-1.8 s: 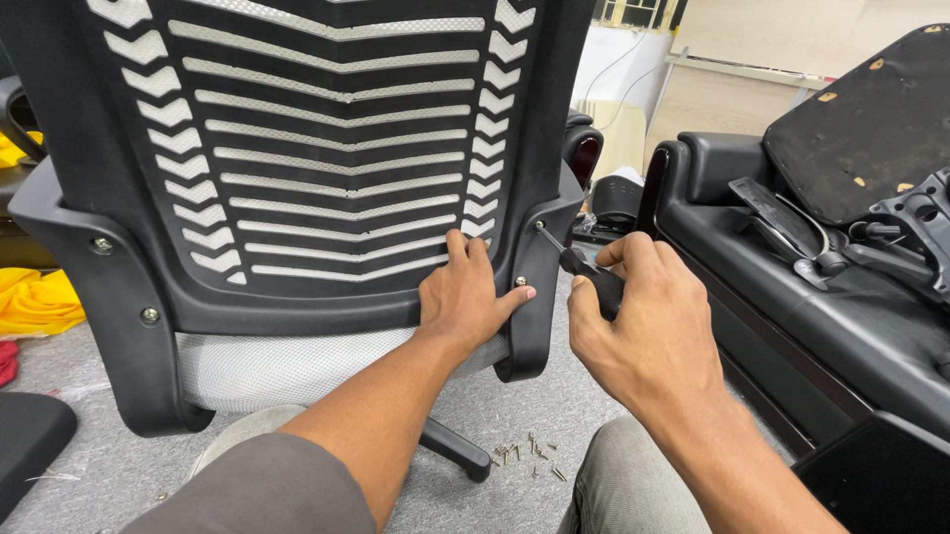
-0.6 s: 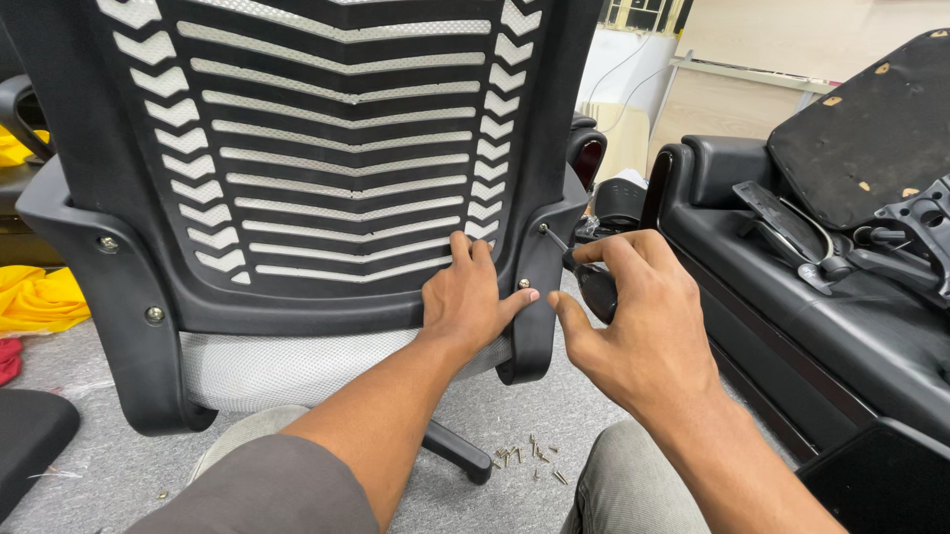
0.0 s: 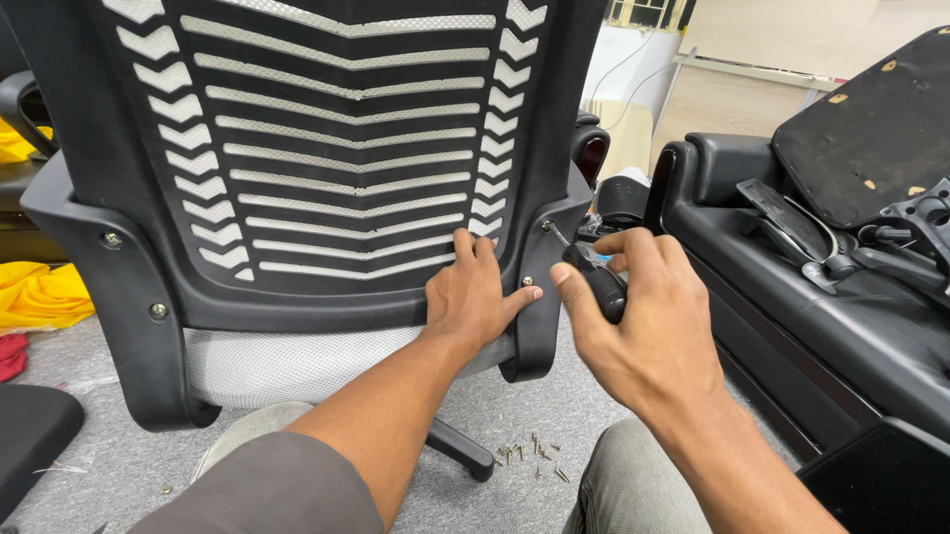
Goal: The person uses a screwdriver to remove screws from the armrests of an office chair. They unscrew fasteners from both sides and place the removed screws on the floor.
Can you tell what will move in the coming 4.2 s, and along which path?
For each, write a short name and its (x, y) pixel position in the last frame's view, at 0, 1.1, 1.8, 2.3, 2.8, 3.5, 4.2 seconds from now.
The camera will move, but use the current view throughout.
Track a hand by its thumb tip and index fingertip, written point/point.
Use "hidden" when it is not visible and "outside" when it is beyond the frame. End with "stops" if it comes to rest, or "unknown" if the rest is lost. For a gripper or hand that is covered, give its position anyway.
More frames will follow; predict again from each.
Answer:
right hand: (567, 275)/(605, 255) (594, 294)/(591, 261) (601, 300)/(588, 261) (597, 282)/(611, 261) (589, 287)/(604, 252) (610, 274)/(622, 262) (583, 278)/(609, 251)

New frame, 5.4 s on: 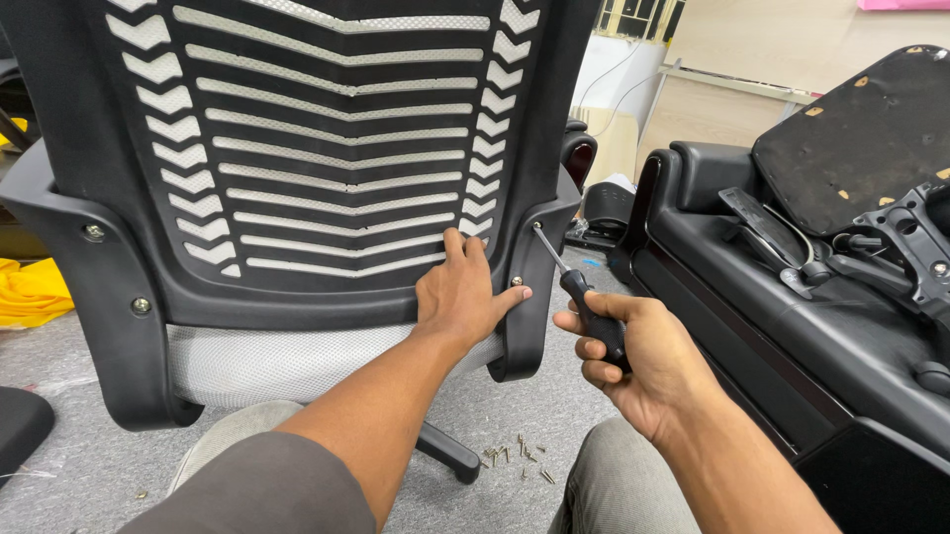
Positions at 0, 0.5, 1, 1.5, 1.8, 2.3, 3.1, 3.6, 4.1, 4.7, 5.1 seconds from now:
black-handled screwdriver: (580, 294) (582, 291) (579, 272) (584, 270) (581, 269) (572, 268) (577, 279) (579, 273) (580, 267) stops
right hand: (598, 298)/(586, 306) (599, 290)/(586, 298) (588, 294)/(599, 271) (590, 302)/(611, 267) (595, 290)/(599, 262) (577, 283)/(596, 279) (582, 316)/(579, 271) (585, 295)/(598, 269) (582, 282)/(602, 273) (576, 275)/(598, 258) (576, 278)/(596, 260)

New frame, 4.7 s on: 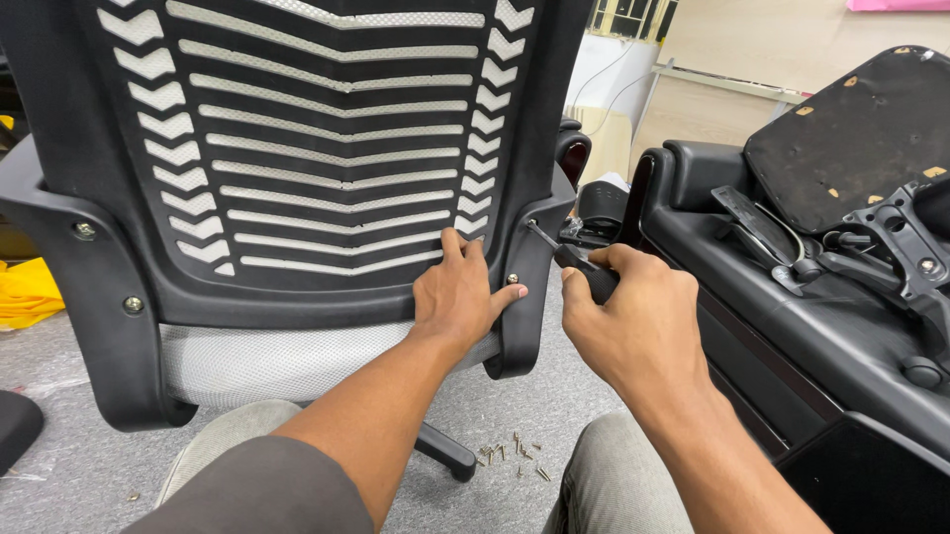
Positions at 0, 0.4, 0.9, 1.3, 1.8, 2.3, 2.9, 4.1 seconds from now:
right hand: (573, 272)/(594, 255) (573, 276)/(593, 258) (571, 273)/(589, 262) (570, 299)/(576, 258) (569, 283)/(570, 250) (564, 283)/(581, 263) (590, 293)/(565, 260) (565, 279)/(572, 247)

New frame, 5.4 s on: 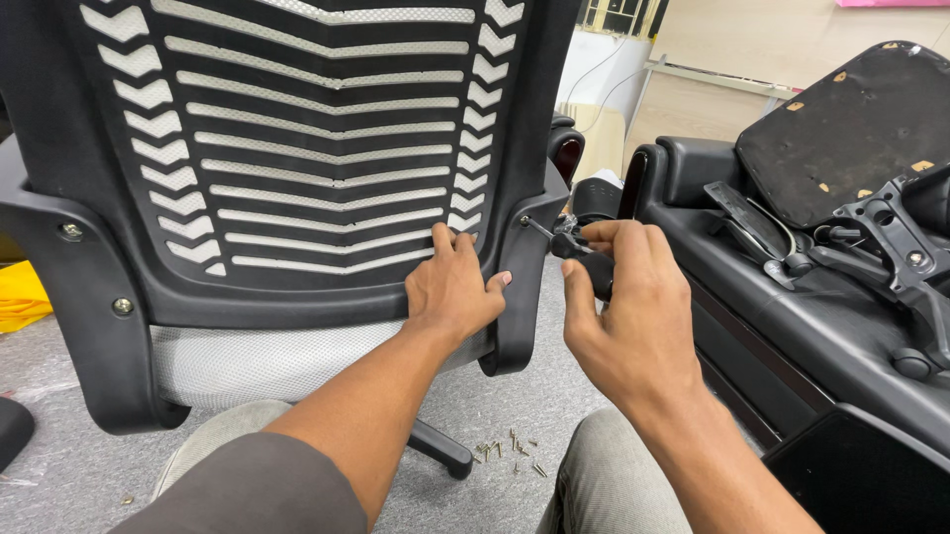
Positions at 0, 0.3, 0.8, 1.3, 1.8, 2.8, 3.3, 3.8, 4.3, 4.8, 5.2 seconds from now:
right hand: (573, 263)/(591, 238) (567, 285)/(580, 242) (589, 289)/(570, 249) (599, 295)/(572, 268) (598, 301)/(558, 265) (582, 287)/(584, 253) (577, 274)/(597, 250) (567, 268)/(591, 247) (569, 271)/(592, 234) (581, 287)/(582, 239) (583, 294)/(561, 268)

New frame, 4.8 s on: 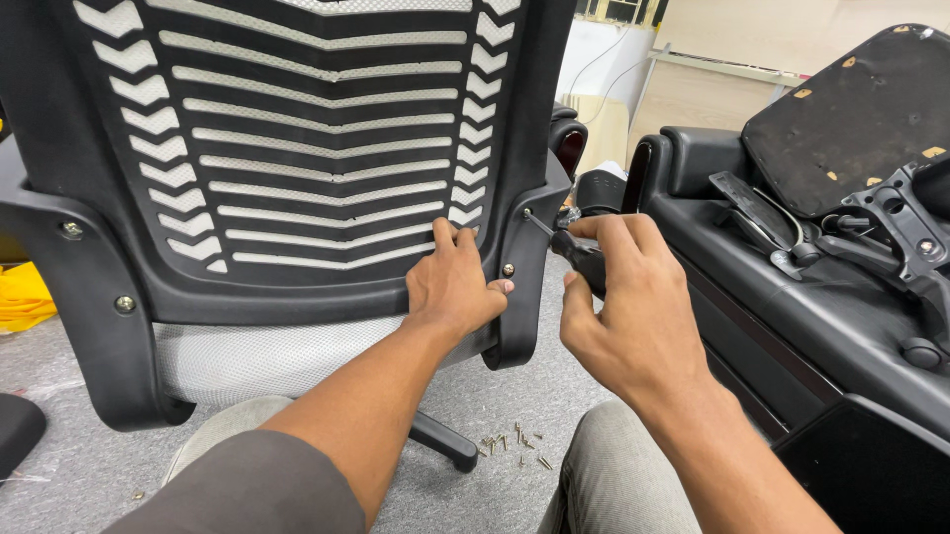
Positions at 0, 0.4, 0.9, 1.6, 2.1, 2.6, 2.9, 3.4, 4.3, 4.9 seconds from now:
right hand: (580, 279)/(580, 230) (582, 286)/(560, 261) (574, 272)/(584, 250) (583, 278)/(568, 255) (596, 278)/(586, 260) (586, 258)/(594, 243) (579, 268)/(592, 237) (583, 268)/(577, 240) (576, 244)/(612, 219) (570, 260)/(583, 227)

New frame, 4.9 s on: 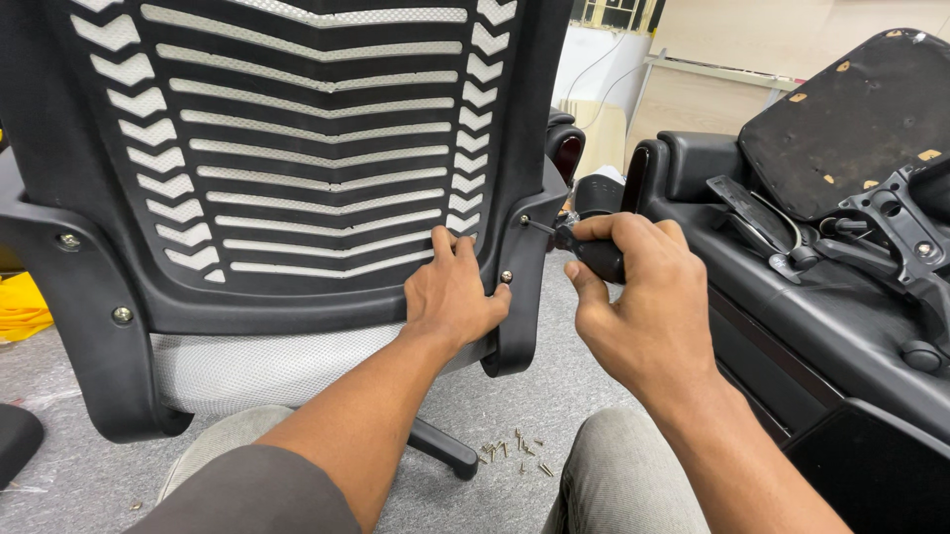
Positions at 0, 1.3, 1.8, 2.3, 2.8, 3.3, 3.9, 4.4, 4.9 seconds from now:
right hand: (570, 266)/(583, 234) (600, 286)/(574, 260) (597, 286)/(572, 254) (590, 281)/(584, 249) (592, 291)/(588, 264) (583, 264)/(601, 244) (589, 274)/(606, 247) (584, 267)/(598, 236) (578, 261)/(599, 264)

